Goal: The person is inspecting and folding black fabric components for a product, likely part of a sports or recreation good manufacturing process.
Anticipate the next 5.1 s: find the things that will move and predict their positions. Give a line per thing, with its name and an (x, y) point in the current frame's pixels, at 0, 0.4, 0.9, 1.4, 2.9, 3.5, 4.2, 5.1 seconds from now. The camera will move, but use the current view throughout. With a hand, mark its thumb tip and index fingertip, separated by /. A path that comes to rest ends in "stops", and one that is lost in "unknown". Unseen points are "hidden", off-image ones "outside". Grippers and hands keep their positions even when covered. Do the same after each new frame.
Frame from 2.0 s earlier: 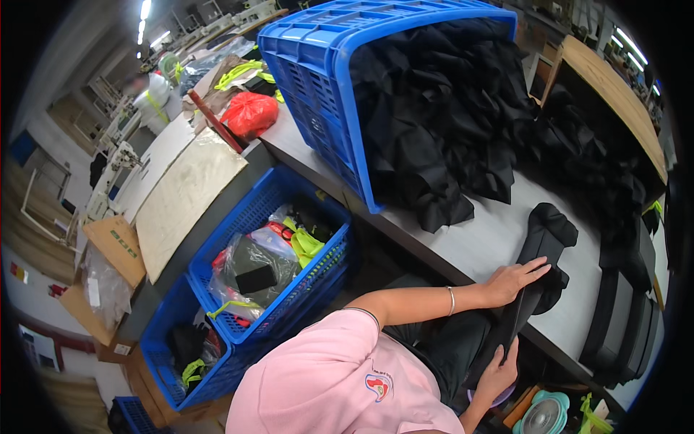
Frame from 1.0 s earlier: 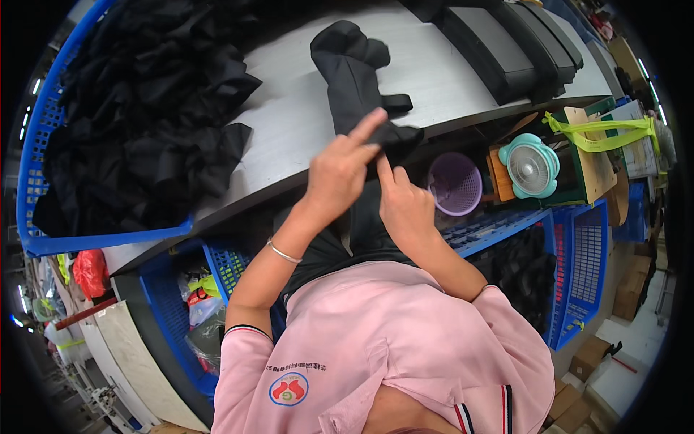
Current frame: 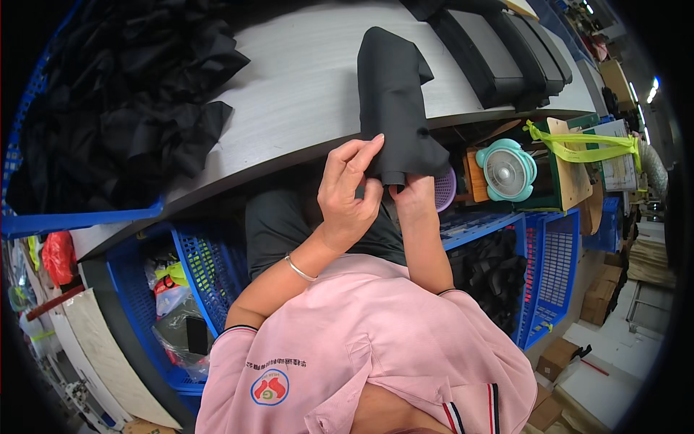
black fabric sleeve with loop: (395, 106) (391, 107) (390, 94) (366, 91) (352, 168) (364, 200) (341, 122) (354, 116)
left hand: (363, 177)/(380, 139) (362, 183)/(379, 143) (329, 157)/(331, 130) (337, 160)/(347, 161) (314, 172)/(327, 161) (336, 189)/(345, 185) (330, 129)/(328, 124) (359, 110)/(369, 90)
right hand: (411, 137)/(399, 127) (406, 137)/(390, 129) (382, 130)/(377, 120) (349, 150)/(350, 134) (399, 166)/(408, 159) (390, 195)/(391, 186) (406, 103)/(410, 103) (390, 127)/(387, 125)

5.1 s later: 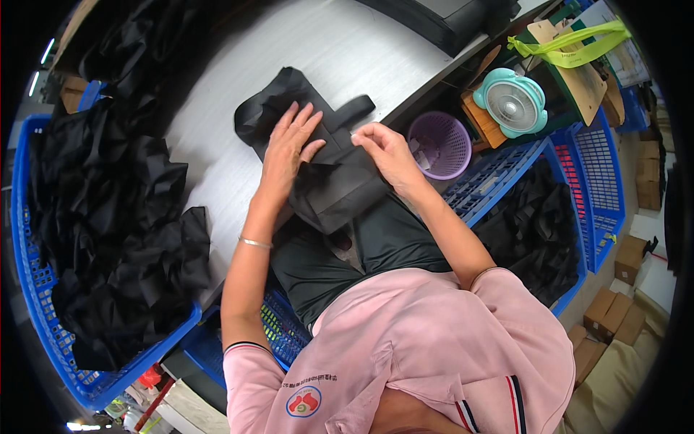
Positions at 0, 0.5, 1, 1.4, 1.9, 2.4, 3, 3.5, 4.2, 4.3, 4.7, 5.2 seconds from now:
black fabric sleeve with loop: (314, 150) (294, 147) (343, 159) (548, 185) hidden hidden hidden hidden hidden hidden hidden hidden
black fabric sleeve with loop: hidden hidden hidden hidden hidden (225, 140) (277, 158) (350, 173) (383, 211) (383, 199) (379, 138) (265, 215)
left hand: (317, 139)/(314, 113) (300, 140)/(300, 103) (369, 189)/(353, 138) (326, 206)/(314, 180) (195, 199)/(167, 200) (216, 182)/(204, 175) (288, 196)/(278, 185) (411, 254)/(410, 251) (317, 173)/(316, 173) (323, 177)/(309, 168) (377, 235)/(377, 220) (213, 160)/(225, 157)
right hand: (356, 140)/(354, 138) (370, 168)/(365, 170) (381, 190)/(379, 170) (527, 207)/(531, 204) (501, 209)/(502, 211) (335, 203)/(341, 160) (318, 199)/(302, 195) (334, 121)/(320, 114) (355, 176)/(343, 148) (355, 174)/(346, 147) (355, 125)/(350, 113) (314, 278)/(298, 261)

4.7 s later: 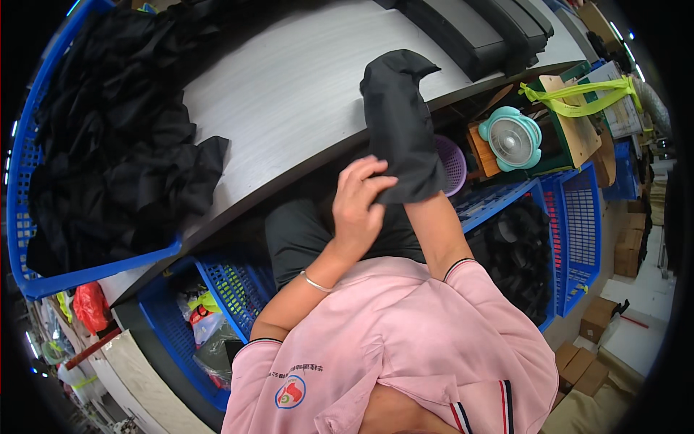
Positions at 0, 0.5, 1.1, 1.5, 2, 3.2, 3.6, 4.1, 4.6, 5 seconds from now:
black fabric sleeve with loop: (401, 125) (288, 156) (335, 170) (362, 196) (370, 205) (305, 183) (323, 200) (303, 126) (317, 85) (337, 85)
left hand: (388, 195)/(394, 177) (255, 97)/(266, 99) (307, 133)/(304, 133) (315, 155)/(338, 149) (384, 181)/(386, 155) (332, 180)/(326, 149) (351, 196)/(348, 164) (285, 163)/(297, 146) (273, 116)/(268, 107) (320, 109)/(329, 99)
right hand: (386, 107)/(382, 99) (317, 227)/(304, 209) (360, 158)/(352, 136) (376, 137)/(366, 136) (299, 237)/(304, 234) (364, 146)/(367, 119) (361, 151)/(352, 137) (379, 91)/(384, 91) (368, 107)/(361, 100) (360, 108)/(345, 96)

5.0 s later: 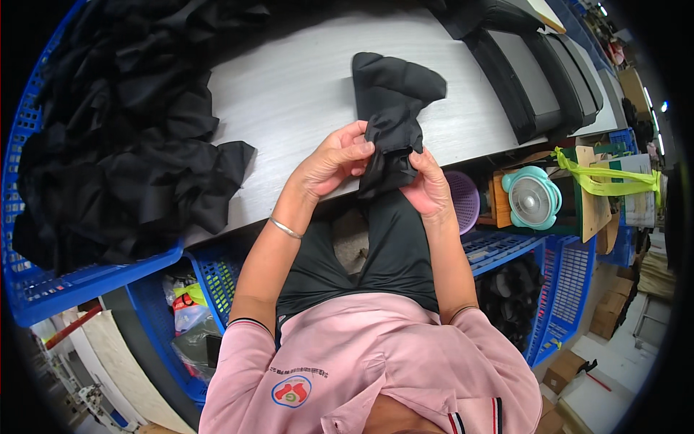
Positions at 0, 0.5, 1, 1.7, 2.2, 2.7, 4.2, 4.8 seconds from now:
black fabric sleeve with loop: (393, 119) (388, 126) (383, 110) (373, 109) (395, 116) (400, 114) (368, 106) (364, 96)
black stiff insert panel: hidden hidden hidden hidden hidden hidden (412, 231) (399, 213)
left hand: (370, 144)/(379, 132) (372, 155)/(375, 137) (331, 139)/(330, 127) (330, 152)/(319, 117) (383, 127)/(386, 120) (379, 122)/(378, 116) (418, 232)/(438, 219) (355, 162)/(356, 132)
right hand: (412, 155)/(396, 132) (435, 165)/(410, 138) (427, 145)/(434, 140) (423, 157)/(422, 142) (395, 179)/(407, 165) (427, 147)/(436, 130) (435, 276)/(439, 275) (426, 240)/(417, 216)

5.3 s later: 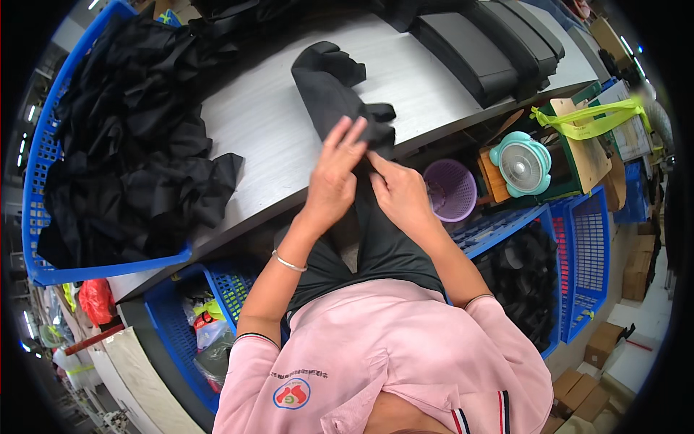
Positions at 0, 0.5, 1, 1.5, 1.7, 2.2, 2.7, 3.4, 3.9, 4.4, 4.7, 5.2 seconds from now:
black fabric sleeve with loop: (338, 100) (376, 124) (385, 129) (375, 133) (372, 132) (369, 109) (357, 118) (351, 136) (325, 200) (377, 255) (465, 275) hidden
black stiff insert panel: (376, 200) (379, 209) (396, 204) (387, 206) (384, 200) hidden hidden hidden hidden hidden hidden hidden
left hand: (344, 170)/(364, 148) (357, 219)/(335, 173) (367, 195)/(371, 161) (374, 203)/(373, 165) (369, 201)/(367, 163) (331, 186)/(327, 158) (344, 192)/(352, 188) (325, 196)/(321, 192) (308, 206)/(315, 193) (330, 232)/(357, 229) (386, 257)/(401, 243) (378, 264)/(381, 254)
right hand: (375, 175)/(372, 158) (385, 162)/(385, 149) (409, 161)/(398, 147) (399, 166)/(386, 158) (392, 159)/(381, 153) (368, 154)/(370, 141) (348, 185)/(344, 169) (346, 200)/(340, 187) (352, 259)/(350, 246) (399, 246)/(393, 232) (493, 268)/(490, 262) (454, 277)/(474, 266)

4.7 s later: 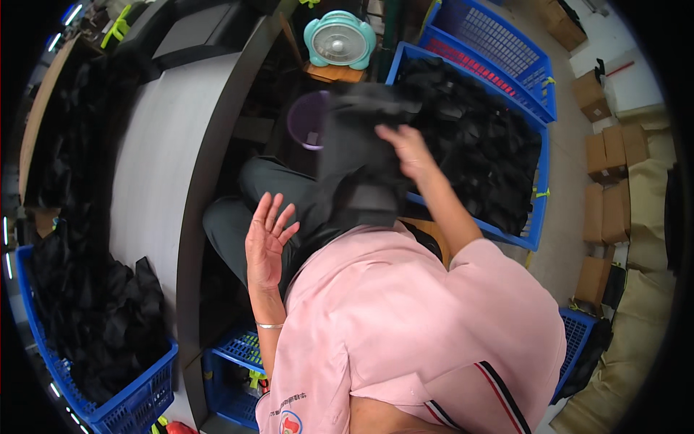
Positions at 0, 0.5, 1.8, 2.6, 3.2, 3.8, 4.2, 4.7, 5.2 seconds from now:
black fabric sleeve: hidden hidden (155, 234) (153, 175) (205, 159) (186, 189) (175, 222) (207, 252) (246, 211)
left hand: (254, 221)/(270, 199) (278, 230)/(283, 219) (177, 249)/(163, 245) (164, 194)/(149, 188) (273, 185)/(262, 166) (154, 199)/(157, 191) (143, 218)/(144, 215) (155, 224)/(154, 220) (232, 231)/(238, 216)
right hand: (379, 132)/(378, 130) (398, 171)/(403, 147) (196, 227)/(186, 225) (199, 182)/(200, 183) (208, 165)/(204, 164) (179, 207)/(177, 207) (223, 203)/(220, 184) (199, 208)/(199, 209) (205, 254)/(212, 255)

